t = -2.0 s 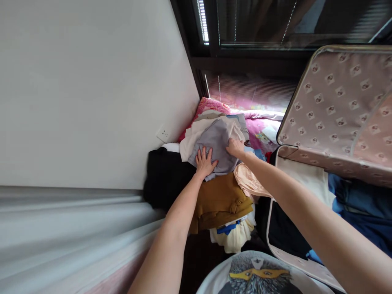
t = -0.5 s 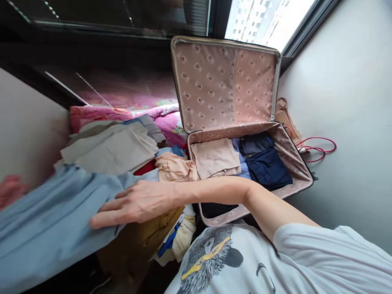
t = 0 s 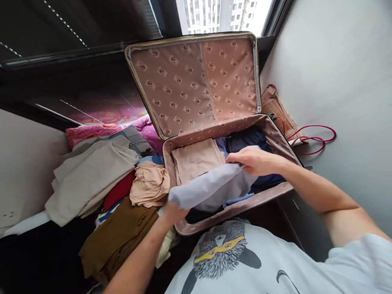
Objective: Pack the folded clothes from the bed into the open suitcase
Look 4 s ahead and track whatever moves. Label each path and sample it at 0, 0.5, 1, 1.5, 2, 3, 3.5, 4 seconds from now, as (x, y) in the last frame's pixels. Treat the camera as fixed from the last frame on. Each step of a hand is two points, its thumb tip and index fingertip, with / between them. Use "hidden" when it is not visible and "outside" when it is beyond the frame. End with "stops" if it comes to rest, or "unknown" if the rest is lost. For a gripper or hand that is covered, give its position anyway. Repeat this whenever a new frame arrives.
lavender-grey shorts: (209, 188) (249, 147) (246, 147) (245, 145) stops
off-white elastic-waist shorts: (89, 181) (89, 181) (89, 181) (89, 181) (89, 181) (89, 181) (92, 173) (84, 179)
right hand: (239, 167)/(229, 168) (250, 133)/(247, 131) (247, 129)/(245, 126) (247, 148)/(246, 140) (247, 146)/(247, 141) (161, 198)/(156, 194) (146, 197)/(141, 194) (112, 176)/(107, 170)

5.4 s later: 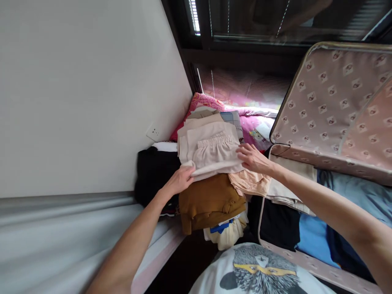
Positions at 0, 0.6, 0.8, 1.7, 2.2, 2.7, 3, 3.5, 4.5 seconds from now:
off-white elastic-waist shorts: (211, 153) (217, 164) (210, 156) (208, 147) (205, 144) (219, 143) (282, 179) (373, 208) (298, 222)
left hand: (193, 175)/(194, 178) (190, 198)/(177, 202) (185, 159)/(174, 161) (202, 166)/(212, 155) (204, 167)/(202, 150) (196, 154)/(198, 145) (245, 175)/(243, 173) (329, 202)/(333, 200) (277, 231)/(272, 232)
right hand: (241, 162)/(238, 161) (262, 166)/(257, 169) (245, 137)/(243, 138) (230, 155)/(223, 149) (234, 142)/(228, 141) unknown

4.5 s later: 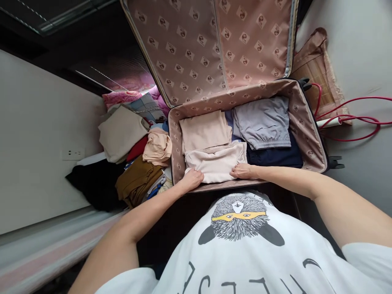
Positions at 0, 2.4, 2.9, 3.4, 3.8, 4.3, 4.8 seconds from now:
off-white elastic-waist shorts: (216, 163) (213, 170) (213, 170) (213, 170) (213, 170) (213, 170) hidden
pale pink-cream shorts: (121, 132) (121, 128) (122, 130) (117, 140) (193, 129) (214, 149) (214, 161)
left hand: (201, 178)/(201, 180) (111, 146)/(117, 144) (116, 151)/(121, 146) (79, 147)/(86, 147) (152, 136)/(156, 137) (184, 149)/(190, 149) (202, 182)/(205, 166)
right hand: (235, 174)/(234, 176) (126, 136)/(127, 134) (131, 134)/(132, 135) (112, 121)/(114, 125) (201, 115)/(205, 118) (236, 140)/(228, 141) unknown

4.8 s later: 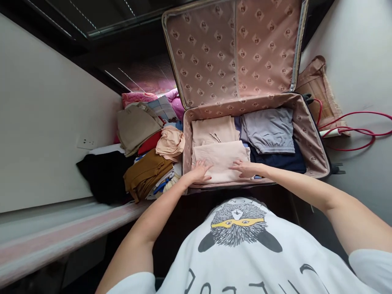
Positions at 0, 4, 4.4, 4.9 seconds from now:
beige folded trousers: (137, 126) (219, 140) (212, 136) (214, 138)

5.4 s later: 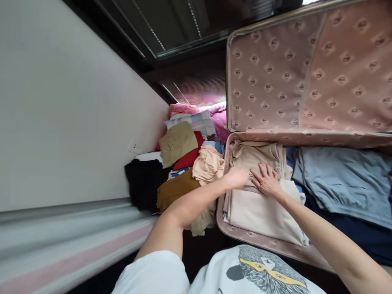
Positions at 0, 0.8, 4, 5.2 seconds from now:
olive khaki shorts: (178, 142) (178, 142) (339, 210) (354, 210)
left hand: (214, 157)/(211, 155) (181, 180)/(185, 176) (322, 224)/(308, 204) (327, 226)/(344, 220)
right hand: (253, 180)/(252, 171) (252, 172)/(253, 173) (371, 230)/(365, 210) (342, 240)/(339, 207)

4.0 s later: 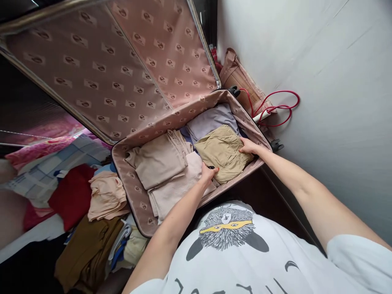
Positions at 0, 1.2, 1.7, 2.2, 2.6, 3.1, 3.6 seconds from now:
olive khaki shorts: (224, 152) (231, 146) (226, 154) stops
crumpled peach garment: (107, 195) (107, 195) (107, 195) (108, 195) (91, 206) (35, 261) (122, 227)
left hand: (220, 168)/(210, 161) (226, 166)/(231, 156) (138, 207)/(138, 197) (110, 191)/(97, 190) (96, 201)/(89, 194) (25, 269)/(41, 240) (120, 225)/(119, 214)
right hand: (240, 152)/(235, 142) (238, 166)/(229, 149) (231, 160)/(227, 157) (146, 200)/(143, 193) (125, 202)/(117, 194) (56, 240)/(77, 222) (143, 201)/(140, 206)

